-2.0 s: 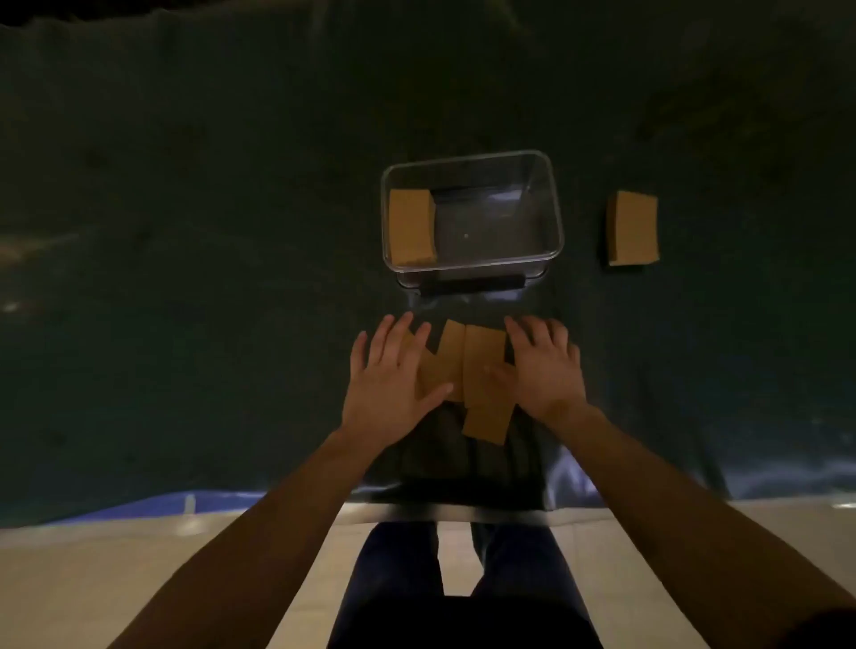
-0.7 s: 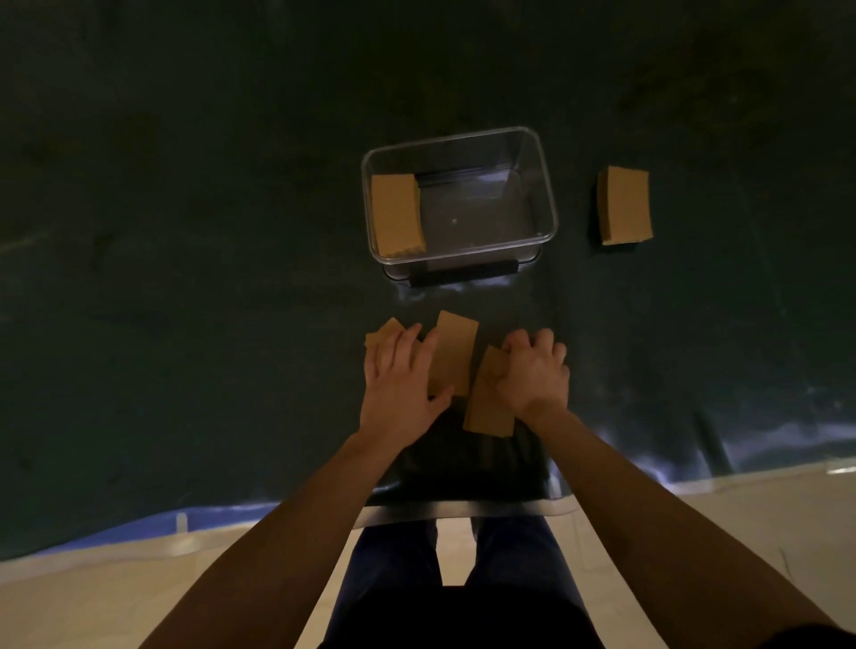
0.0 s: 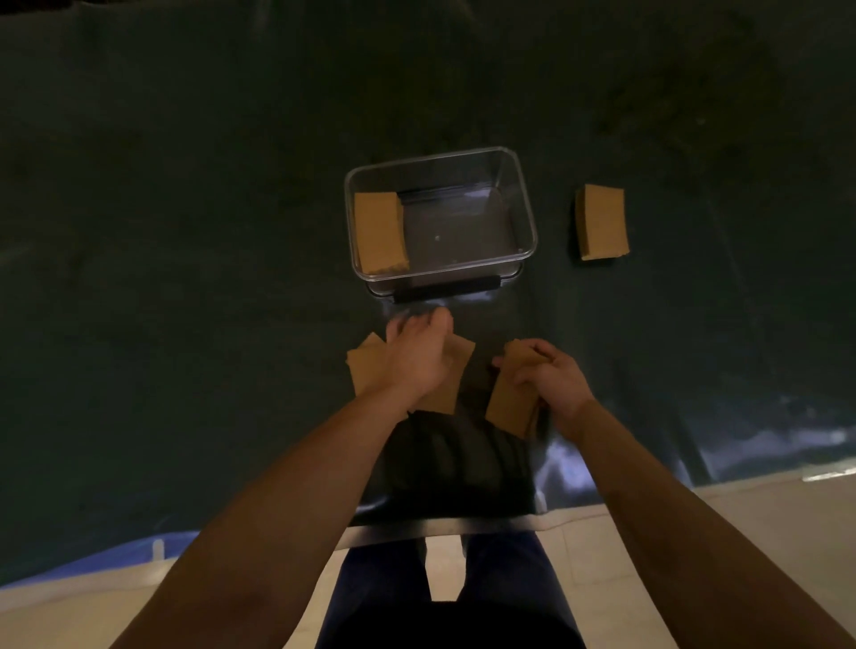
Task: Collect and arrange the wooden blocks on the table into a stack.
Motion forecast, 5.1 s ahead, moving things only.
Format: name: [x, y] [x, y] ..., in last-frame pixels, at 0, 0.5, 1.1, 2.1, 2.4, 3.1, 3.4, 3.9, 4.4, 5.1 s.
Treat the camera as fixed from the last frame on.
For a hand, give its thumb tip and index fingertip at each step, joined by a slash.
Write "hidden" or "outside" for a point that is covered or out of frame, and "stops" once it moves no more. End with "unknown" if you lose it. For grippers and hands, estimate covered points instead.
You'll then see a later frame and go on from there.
bunch of thin brown wooden blocks: [516, 391] [489, 387] [484, 396] [451, 404] [451, 397] [455, 398] [456, 399] [486, 385] [500, 385] [444, 398]
few thin brown wooden blocks: [444, 373] [370, 399] [368, 396] hidden hidden hidden hidden hidden hidden hidden
single thin brown wooden block: [374, 364] [374, 364] [374, 364] [374, 364] [374, 364] [374, 364] [374, 364] [407, 392] [407, 404] hidden
left hand: [447, 358]/[452, 332] [360, 377]/[351, 344] [356, 373]/[344, 361] [464, 464]/[462, 320] [458, 449]/[476, 324] [462, 453]/[480, 337] [469, 458]/[477, 337] [431, 397]/[370, 346] [385, 357]/[392, 351] [444, 349]/[445, 312]
right hand: [510, 383]/[504, 350] [486, 361]/[479, 334] [465, 343]/[455, 337] [409, 364]/[402, 348] [408, 359]/[402, 347] [466, 319]/[410, 353] [469, 324]/[414, 356] [524, 324]/[454, 362] [508, 326]/[474, 362] [436, 319]/[412, 341]

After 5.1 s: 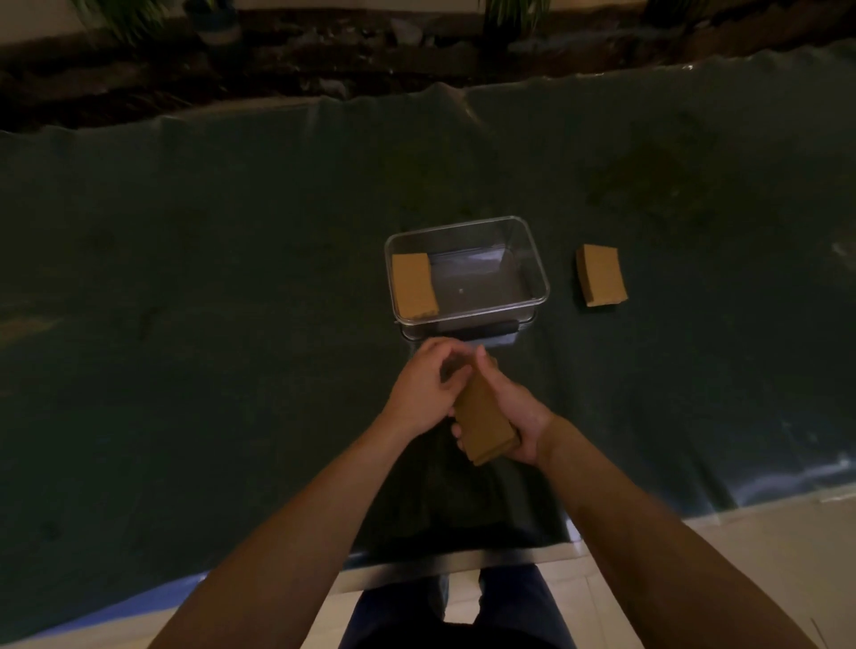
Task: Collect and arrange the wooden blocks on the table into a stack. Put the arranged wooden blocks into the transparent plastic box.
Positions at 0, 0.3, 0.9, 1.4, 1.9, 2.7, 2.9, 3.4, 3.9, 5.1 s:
bunch of thin brown wooden blocks: [484, 419] [497, 399] [551, 353] [643, 297] [630, 287] [605, 285] [602, 287] [610, 284] [610, 280] [588, 320]
left hand: [483, 375]/[482, 344] [504, 467]/[502, 324] [581, 376]/[536, 271] [630, 281]/[622, 282] [616, 272]/[603, 270] [588, 258]/[585, 262] [589, 260]/[581, 261] [599, 260]/[602, 257] [608, 296]/[584, 260] [619, 305]/[579, 285]
right hand: [475, 349]/[451, 373] [496, 332]/[458, 358] [579, 290]/[530, 318] [672, 235]/[620, 268] [649, 244]/[629, 264] [616, 261]/[612, 268] [614, 262]/[612, 263] [608, 262]/[602, 272] [602, 277]/[609, 259] [581, 334]/[585, 313]

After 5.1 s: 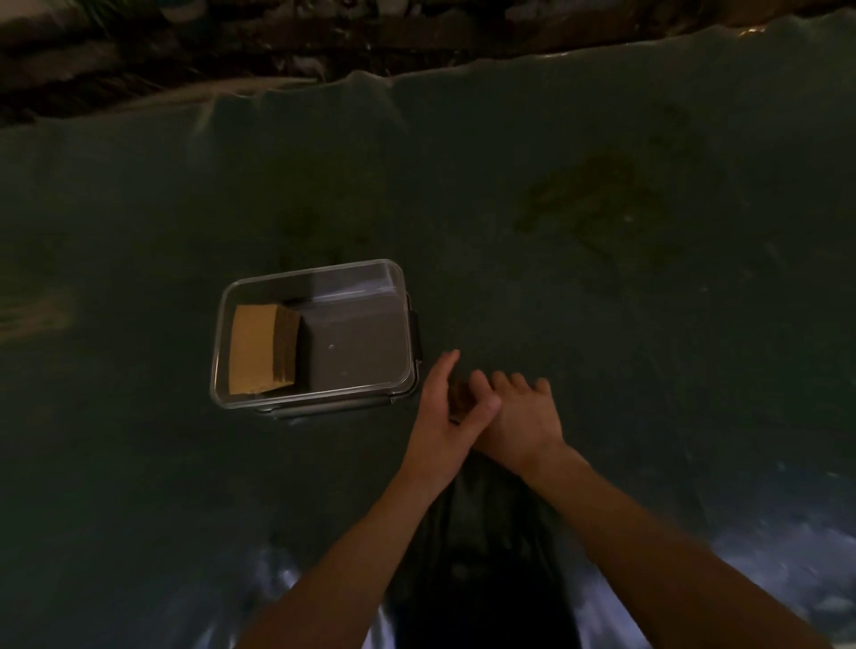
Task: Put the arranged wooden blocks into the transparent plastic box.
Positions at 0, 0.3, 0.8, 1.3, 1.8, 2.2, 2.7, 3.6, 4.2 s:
bunch of thin brown wooden blocks: [468, 404] [482, 407] [497, 404] [492, 405] [492, 405] [494, 397] [446, 425] [327, 503] [329, 500]
left hand: [493, 398]/[462, 355] [465, 390]/[470, 388] [466, 383]/[471, 380] [459, 384]/[465, 375] [459, 387]/[464, 376] [469, 369]/[478, 373] [433, 468]/[425, 413] [309, 536]/[300, 492] [308, 532]/[301, 486]
right hand: [462, 418]/[475, 387] [479, 426]/[490, 393] [492, 427]/[511, 389] [483, 426]/[505, 387] [482, 426]/[503, 390] [489, 425]/[501, 383] [459, 457]/[452, 406] [353, 528]/[353, 483] [351, 519]/[352, 487]

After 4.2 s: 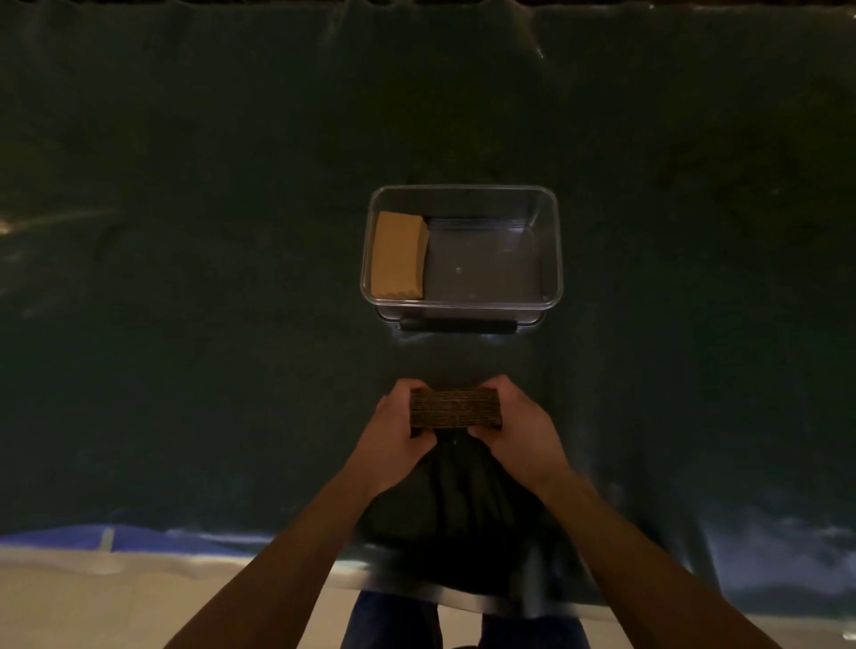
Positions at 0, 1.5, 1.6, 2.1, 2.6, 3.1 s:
bunch of thin brown wooden blocks: [455, 408] [430, 298] [442, 284] [499, 226] [519, 260] [522, 261]
left hand: [430, 435]/[433, 391] [423, 298]/[420, 292] [436, 285]/[430, 281] [496, 209]/[480, 213] [520, 246]/[502, 257] [515, 258]/[516, 266]
right hand: [473, 430]/[478, 401] [402, 325]/[426, 319] [416, 310]/[438, 308] [594, 178]/[569, 204] [573, 206]/[524, 222] [572, 208]/[522, 220]

